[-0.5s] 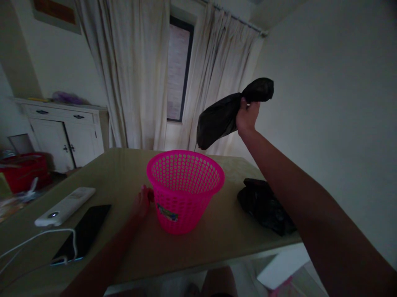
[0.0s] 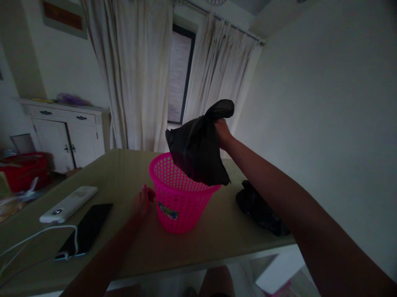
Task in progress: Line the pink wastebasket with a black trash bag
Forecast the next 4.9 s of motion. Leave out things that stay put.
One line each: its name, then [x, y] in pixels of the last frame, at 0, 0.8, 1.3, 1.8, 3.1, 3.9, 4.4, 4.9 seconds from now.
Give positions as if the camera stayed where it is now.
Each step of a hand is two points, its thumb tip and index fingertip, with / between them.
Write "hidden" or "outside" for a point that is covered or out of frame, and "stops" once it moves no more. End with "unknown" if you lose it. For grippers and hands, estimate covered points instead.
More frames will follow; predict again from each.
black bag with trash inside: [198, 150] [189, 167] [196, 163] [190, 176] [193, 180] [194, 173] stops
left hand: [145, 184]/[155, 198] [148, 184]/[154, 199] [148, 184]/[155, 198] [149, 184]/[154, 195] [196, 168]/[190, 165] [193, 162]/[185, 159] [191, 161]/[187, 153] [189, 158]/[180, 159]
right hand: [204, 120]/[204, 121] [192, 164]/[192, 154] [203, 154]/[199, 141] [205, 182]/[196, 173] [200, 175]/[195, 170] [205, 169]/[204, 165] [206, 170]/[203, 163] [207, 164]/[212, 170]

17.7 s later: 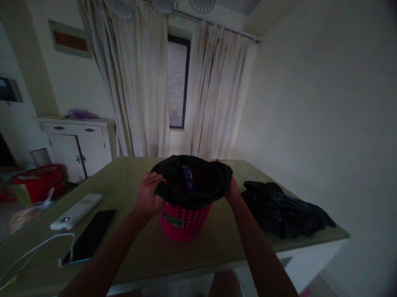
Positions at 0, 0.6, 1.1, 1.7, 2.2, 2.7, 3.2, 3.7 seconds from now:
black bag with trash inside: [190, 181] [185, 170] [188, 164] [194, 171] [192, 174] [195, 175] [188, 176] [192, 176]
left hand: [166, 186]/[165, 194] [174, 189]/[177, 188] [140, 148]/[140, 148] [172, 157]/[172, 124] [170, 137]/[168, 147] [195, 152]/[186, 145] [195, 154]/[192, 151] [186, 159]/[191, 145]
right hand: [222, 168]/[215, 161] [181, 134]/[170, 122] [241, 130]/[246, 129] [174, 153]/[173, 146] [210, 165]/[214, 155] [210, 164]/[202, 145] [184, 161]/[186, 160] [187, 147]/[188, 152]

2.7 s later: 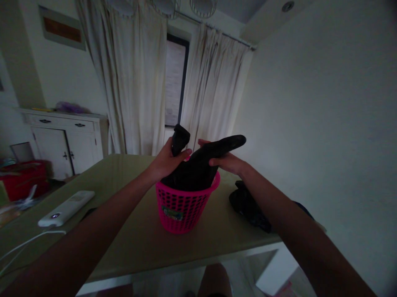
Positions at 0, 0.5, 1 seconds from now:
left hand: [192, 150]/[184, 144] [192, 152]/[189, 150] [183, 157]/[188, 144]
right hand: [206, 161]/[199, 144] [181, 159]/[183, 158] [184, 145]/[185, 151]

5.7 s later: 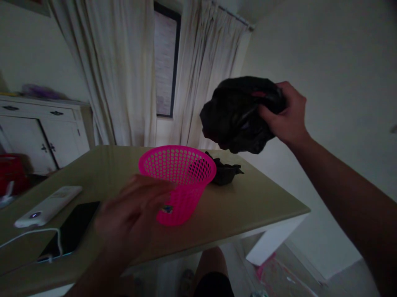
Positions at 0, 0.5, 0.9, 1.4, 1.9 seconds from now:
empty black trash bag: [239, 116] [182, 130] [195, 147] [193, 162] [185, 156]
right hand: [254, 109]/[258, 99] [226, 129]/[210, 119] [227, 117]/[221, 120] [222, 167]/[210, 155] [221, 170]/[212, 157]

